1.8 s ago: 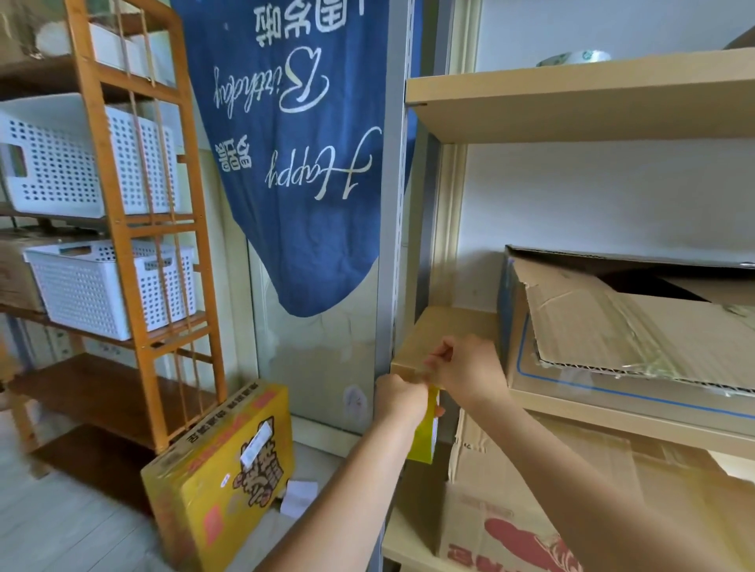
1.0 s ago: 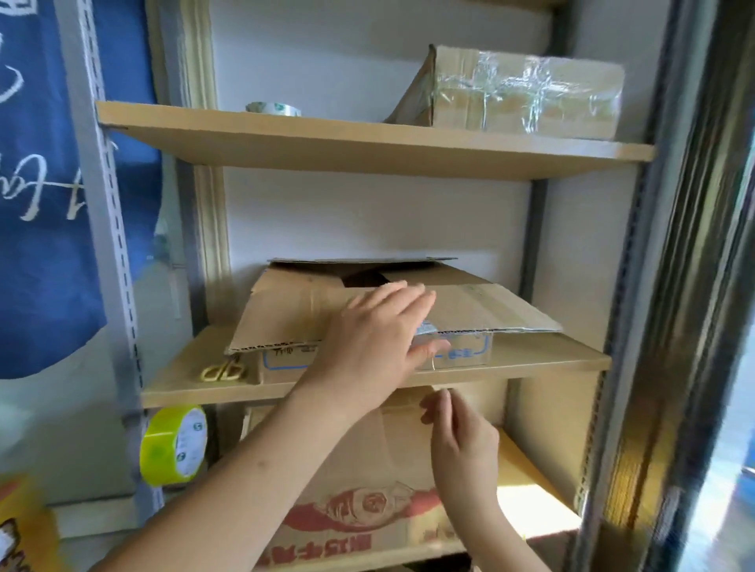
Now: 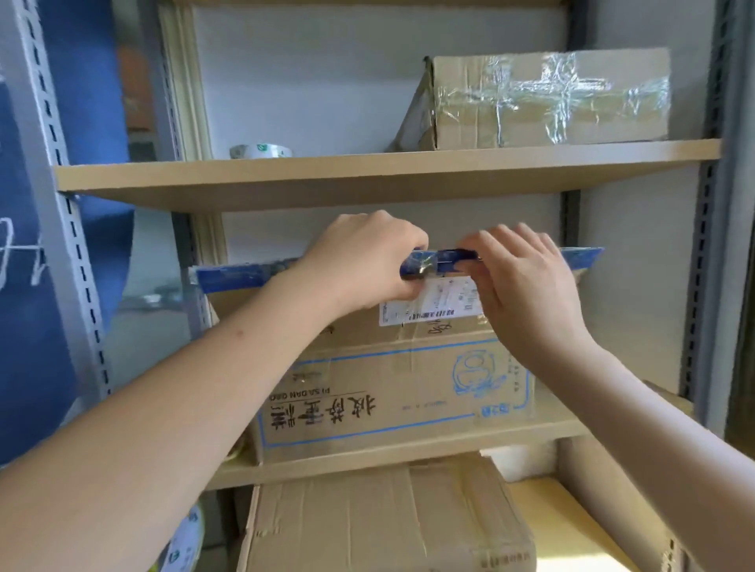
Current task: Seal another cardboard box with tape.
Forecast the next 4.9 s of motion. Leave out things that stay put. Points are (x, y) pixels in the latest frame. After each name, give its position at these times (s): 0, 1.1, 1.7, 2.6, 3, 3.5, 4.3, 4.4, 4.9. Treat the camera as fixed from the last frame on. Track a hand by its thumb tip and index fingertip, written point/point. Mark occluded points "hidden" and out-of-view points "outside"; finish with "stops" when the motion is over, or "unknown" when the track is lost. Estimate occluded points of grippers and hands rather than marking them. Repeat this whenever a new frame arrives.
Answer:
cardboard box with blue print: (395, 360) (402, 358) (410, 385) (440, 387) (446, 372) stops
yellow tape roll: (179, 543) (179, 543) (179, 543) (179, 543) (179, 543) (157, 552) (261, 326) (321, 290) (440, 288)
left hand: (424, 278)/(405, 265) (387, 282)/(364, 234) (327, 336)/(310, 353) (332, 314)/(298, 314) (141, 369)/(158, 388) (157, 493)/(160, 509) (254, 274)/(268, 267) (339, 240)/(340, 247) (474, 255)/(450, 277)
right hand: (464, 257)/(463, 245) (428, 266)/(450, 234) (435, 329)/(428, 318) (469, 306)/(476, 296) (275, 305)/(277, 313) (213, 436)/(216, 477) (291, 251)/(284, 271) (362, 237)/(353, 255) (524, 270)/(516, 285)

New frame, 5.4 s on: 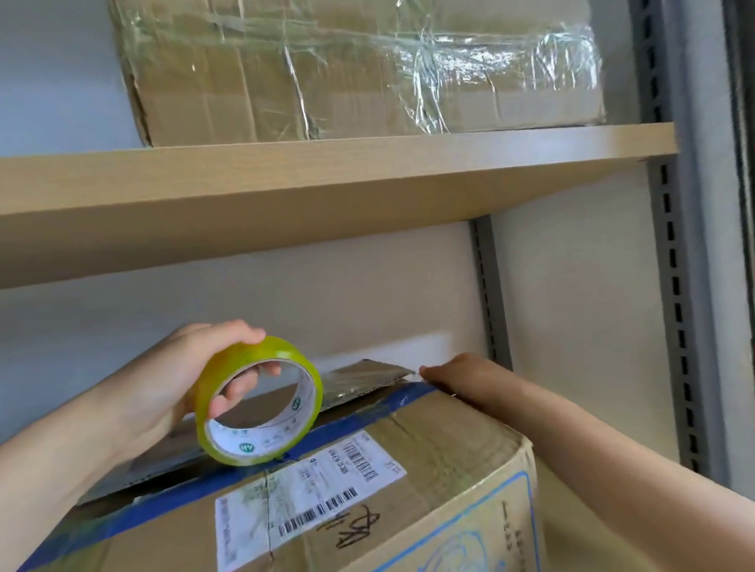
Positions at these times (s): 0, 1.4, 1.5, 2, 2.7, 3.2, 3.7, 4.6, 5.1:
cardboard box with blue print: (330, 495) (330, 495) (330, 495) (354, 522) outside outside outside stops
yellow tape roll: (260, 401) outside outside outside hidden hidden hidden hidden hidden
left hand: (276, 332)/(275, 379) outside outside outside outside outside outside unknown
right hand: (421, 367)/(430, 390) (355, 389)/(361, 372) (341, 391)/(360, 376) (258, 435)/(302, 402) outside/(276, 532) outside/(280, 548) outside unknown

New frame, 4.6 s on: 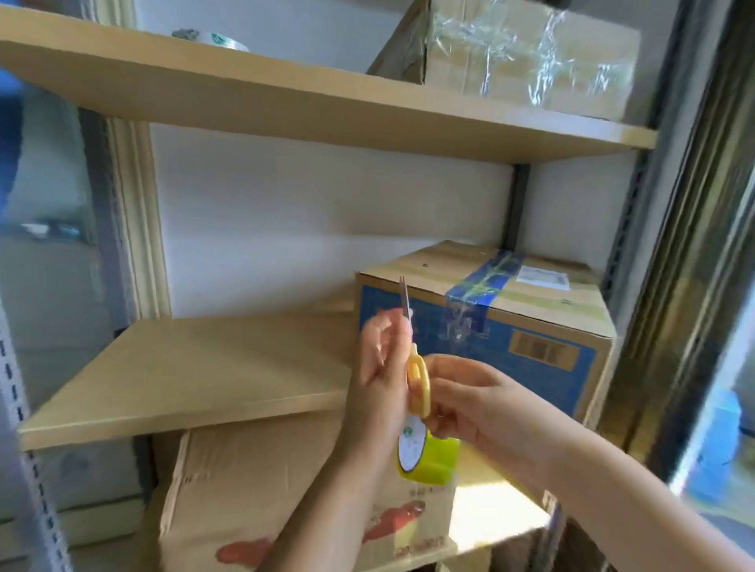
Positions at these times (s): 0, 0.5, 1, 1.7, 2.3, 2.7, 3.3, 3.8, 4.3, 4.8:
cardboard box with blue print: (495, 330) (495, 330) (495, 330) (495, 330) (495, 330) (483, 315) (479, 301) (477, 306) (555, 310) (562, 325)
yellow tape roll: (427, 451) (454, 444) (424, 449) (202, 522) (314, 438) (363, 363) (550, 332) (564, 321) (577, 342) (567, 341)
yellow-handled scissors: (414, 360) (451, 374) (487, 387) (267, 362) (275, 359) stops
left hand: (398, 316)/(414, 314) (461, 395)/(441, 384) (440, 397)/(444, 406) (231, 450)/(232, 459) (326, 392)/(334, 387) (348, 316)/(362, 313) (520, 330)/(528, 317) (496, 285)/(504, 278) (542, 302)/(521, 299) (509, 297)/(521, 299)

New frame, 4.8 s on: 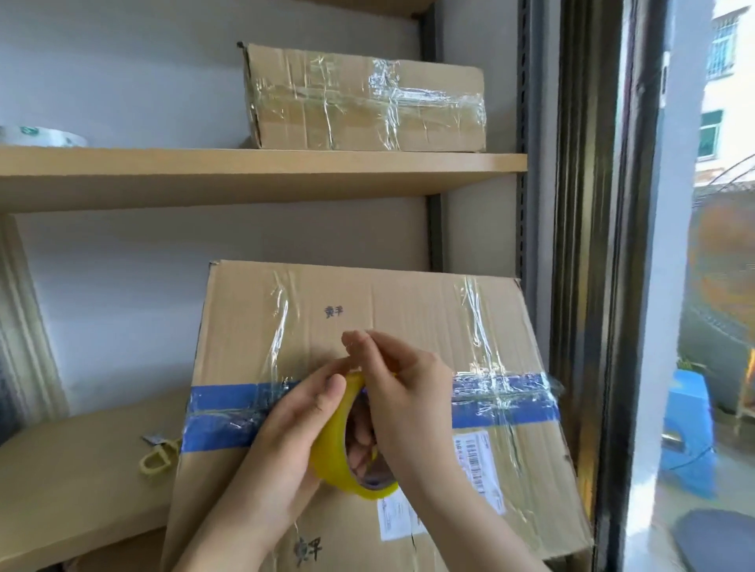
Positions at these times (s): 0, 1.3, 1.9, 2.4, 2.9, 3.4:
cardboard box with blue print: (372, 407) (376, 383) (381, 380) (381, 380) (381, 380) (368, 381)
yellow tape roll: (356, 436) (460, 314) (420, 313) (431, 479) (456, 470) (457, 458)
left hand: (341, 371)/(373, 363) (336, 385)/(373, 341) (412, 269)/(428, 302) (445, 414)/(451, 450) (457, 414)/(469, 446) (430, 407)/(456, 439)
right hand: (355, 332)/(340, 349) (474, 266)/(461, 272) (442, 267)/(432, 271) (443, 287)/(445, 295) (444, 314)/(464, 267) (435, 383)/(430, 334)

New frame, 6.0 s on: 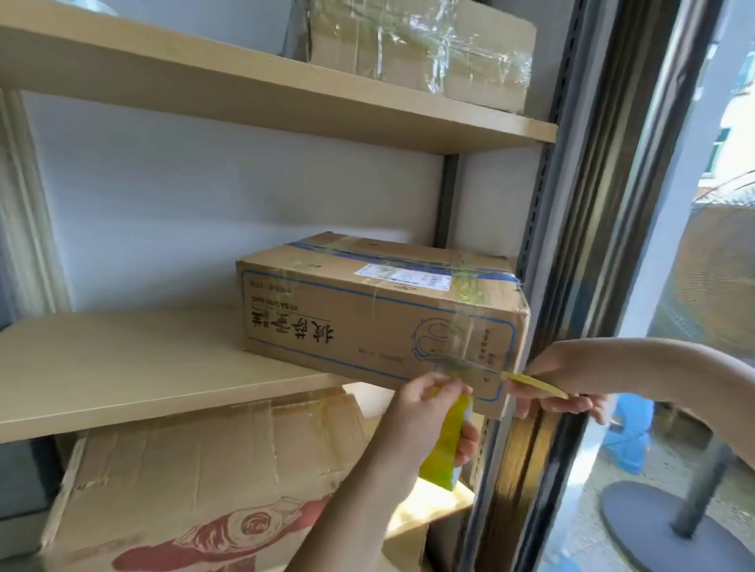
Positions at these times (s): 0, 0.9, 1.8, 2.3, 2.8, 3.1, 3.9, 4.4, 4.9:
cardboard box with blue print: (383, 316) (383, 316) (383, 316) (364, 313) (363, 318) (435, 337) (416, 313) (429, 314) (428, 315)
yellow tape roll: (448, 439) (109, 431) (77, 464) stops
yellow-handled scissors: (513, 377) (186, 361) stops
left hand: (460, 383)/(469, 393) (111, 367)/(129, 378) (62, 432)/outside (404, 299)/(418, 284) (390, 297)/(395, 302) (332, 266)/(353, 277) (368, 289)/(360, 282) (349, 283)/(354, 284) (247, 320)/(255, 292)
right hand: (505, 402)/(524, 409) (167, 335)/(202, 347) (54, 380)/(70, 333) (444, 303)/(455, 295) (433, 341)/(442, 316) (355, 303)/(351, 300) (429, 323)/(424, 273) (422, 327)/(424, 279) (320, 312)/(323, 279)

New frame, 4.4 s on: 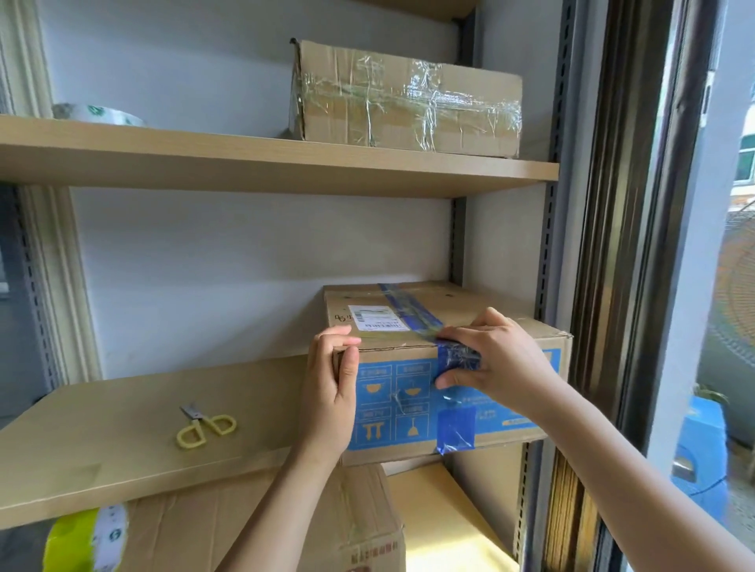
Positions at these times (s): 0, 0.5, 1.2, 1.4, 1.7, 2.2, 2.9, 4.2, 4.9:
cardboard box with blue print: (442, 366) (439, 369) (439, 369) (439, 369) (439, 369) (439, 369) (439, 369) (422, 362) (390, 383)
yellow tape roll: (86, 540) (86, 540) outside outside (99, 466) (284, 369) (283, 319) (345, 414) (412, 493)
left hand: (351, 344)/(360, 342) (251, 389)/(259, 359) (61, 514)/(70, 514) (49, 498)/(64, 510) (151, 409)/(150, 427) (299, 343)/(310, 353) (342, 291)/(321, 296) (358, 360)/(364, 395) (401, 450)/(412, 499)
right hand: (433, 384)/(433, 330) (318, 380)/(324, 342) (109, 440)/(136, 493) (13, 472)/(45, 531) (151, 368)/(145, 382) (314, 327)/(310, 325) (392, 280)/(401, 289) (337, 391)/(368, 354) (399, 458)/(393, 330)

